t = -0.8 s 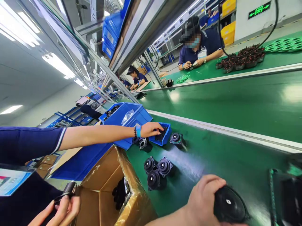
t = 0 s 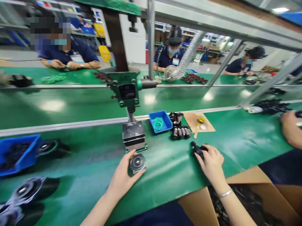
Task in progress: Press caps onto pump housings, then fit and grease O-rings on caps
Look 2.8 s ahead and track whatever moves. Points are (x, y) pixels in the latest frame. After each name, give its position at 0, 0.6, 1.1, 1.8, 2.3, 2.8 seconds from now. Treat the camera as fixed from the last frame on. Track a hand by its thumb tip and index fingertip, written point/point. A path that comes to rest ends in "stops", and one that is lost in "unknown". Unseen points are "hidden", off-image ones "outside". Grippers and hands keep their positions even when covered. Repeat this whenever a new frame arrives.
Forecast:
black pump housing: (138, 163) (138, 165) (137, 166) (135, 169) stops
black pump cap with spout: (198, 151) (159, 158) (148, 154) (137, 163) stops
left hand: (141, 168)/(135, 152) (143, 171)/(133, 153) (141, 174)/(132, 156) (141, 175)/(135, 159) stops
right hand: (197, 154)/(199, 153) (159, 151)/(159, 147) (148, 157)/(148, 152) (137, 168)/(137, 161) stops

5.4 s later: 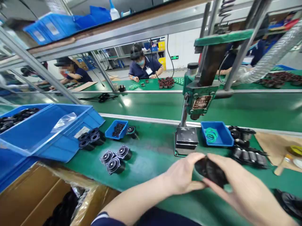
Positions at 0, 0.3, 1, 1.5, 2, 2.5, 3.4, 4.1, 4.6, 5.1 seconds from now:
black pump housing: (206, 168) outside outside hidden hidden hidden hidden hidden hidden hidden
black pump cap with spout: (215, 171) outside outside hidden hidden hidden hidden hidden hidden hidden
black pump housing: (132, 132) (141, 138) (179, 167) (194, 171) (188, 171) (188, 171) (187, 135) (188, 133) (189, 133) (197, 176)
black pump cap with spout: (290, 204) (290, 204) (273, 201) (220, 169) (196, 169) (196, 169) (192, 127) (192, 126) (194, 126) (204, 174)
left hand: (203, 179)/(202, 154) (145, 127)/(138, 118) (182, 169)/(183, 153) (195, 183)/(189, 157) (195, 181)/(192, 163) (196, 181)/(192, 163) (193, 141)/(189, 122) (194, 138)/(190, 121) (196, 137)/(190, 121) (206, 176)/(204, 157)
right hand: (214, 179)/(215, 156) outside (277, 206)/(271, 196) (220, 170)/(219, 166) (196, 172)/(195, 166) (196, 173)/(195, 166) unknown

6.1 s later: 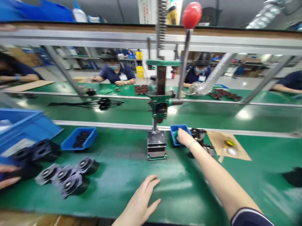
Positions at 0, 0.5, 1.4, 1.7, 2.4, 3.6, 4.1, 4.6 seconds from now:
bunch of green O-rings: (176, 135) (174, 139) (166, 152) (135, 173) (110, 218) (122, 194) (127, 189) (128, 191)
black pump housing: (73, 185) (74, 186) (124, 173) (120, 174) (120, 174) (120, 174) (141, 172) (142, 173)
single green O-ring: hidden hidden hidden hidden (129, 209) (144, 173) (145, 177) (144, 181)
left hand: (156, 198)/(161, 181) (86, 190)/(59, 187) (134, 186)/(120, 163) (131, 179)/(136, 162) (113, 212)/(121, 187) (132, 184)/(131, 169) (135, 181)/(138, 176) (137, 182)/(138, 177)

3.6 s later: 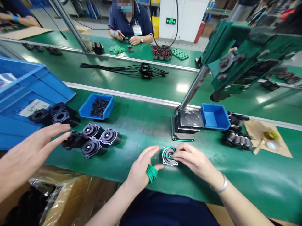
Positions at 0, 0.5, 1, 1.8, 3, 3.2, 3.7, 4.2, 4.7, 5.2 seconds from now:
bunch of green O-rings: (151, 173) (157, 169) (158, 170) (112, 155) (163, 171) (152, 170) (160, 168) (162, 172) (185, 162) (190, 161)
black pump housing: (169, 156) (173, 156) (172, 156) (192, 155) (225, 149) (225, 149) (225, 149) (225, 149) (226, 150) (215, 153)
black pump housing: (110, 137) (110, 137) (110, 137) (109, 138) (170, 155) (173, 155) (173, 153) (172, 154) (192, 149) (195, 149)
single green O-ring: (168, 153) (171, 157) (169, 161) hidden (228, 149) (228, 149) (228, 149) (228, 149) (227, 150) (216, 153)
single green O-ring: hidden hidden hidden hidden (166, 166) (175, 153) (173, 156) (171, 157) (192, 149) (196, 149)
left hand: (162, 166)/(160, 150) (166, 164)/(168, 159) (168, 164)/(167, 160) (117, 141)/(106, 131) (165, 164)/(175, 156) (157, 159)/(165, 150) (169, 160)/(170, 158) (169, 163)/(169, 159) (193, 159)/(194, 142) (198, 157)/(201, 142)
right hand: (178, 159)/(173, 157) (180, 162)/(178, 157) (178, 166)/(177, 160) (187, 160)/(187, 150) (171, 169)/(174, 169) (182, 154)/(182, 154) (180, 157)/(179, 154) (179, 164)/(177, 161) (217, 154)/(222, 141) (212, 162)/(215, 145)

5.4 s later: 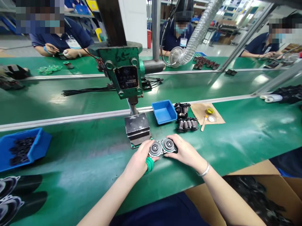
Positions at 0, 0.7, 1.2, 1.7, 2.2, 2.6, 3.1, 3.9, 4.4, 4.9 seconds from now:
bunch of green O-rings: (150, 164) (90, 213) outside (94, 191) (83, 204) (82, 214) (83, 206) (103, 199) (111, 198) (109, 202)
black pump housing: (169, 146) (171, 139) stops
black pump housing: (155, 149) (162, 143) stops
black pump housing: (10, 209) (10, 209) (39, 204) (109, 172) (103, 177) (99, 181) (110, 174) (118, 171) (118, 173) (173, 162)
single green O-ring: (169, 146) (171, 139) stops
single green O-ring: (155, 149) (161, 143) stops
single green O-ring: hidden hidden hidden hidden hidden (103, 189) (116, 168) (121, 177) (119, 174) (173, 162)
left hand: (156, 157)/(155, 141) (101, 193)/(83, 178) (39, 213)/(19, 207) (105, 180)/(104, 163) (97, 186)/(95, 172) (97, 192)/(99, 175) (97, 188)/(100, 176) (112, 185)/(111, 183) (116, 186)/(109, 166) unknown

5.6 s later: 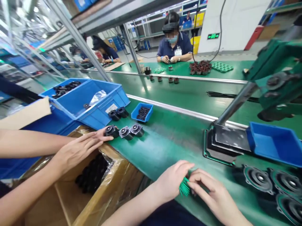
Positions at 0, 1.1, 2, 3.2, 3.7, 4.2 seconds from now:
bunch of green O-rings: (184, 186) (150, 142) (185, 177) (182, 175) (184, 181) (167, 172)
black pump housing: (137, 130) (150, 130) (199, 168) (197, 167) (199, 166) (241, 191)
single green O-ring: (187, 181) (191, 164) (200, 171) (198, 170) (200, 166) (241, 191)
left hand: (192, 182)/(197, 167) (154, 134)/(151, 125) (194, 171)/(196, 170) (193, 174)/(193, 168) (191, 177)/(189, 154) (173, 163)/(169, 149)
right hand: (189, 183)/(191, 189) (198, 167)/(198, 173) (209, 175)/(207, 173) (206, 178)/(206, 171) (199, 181)/(199, 163) (239, 199)/(239, 186)

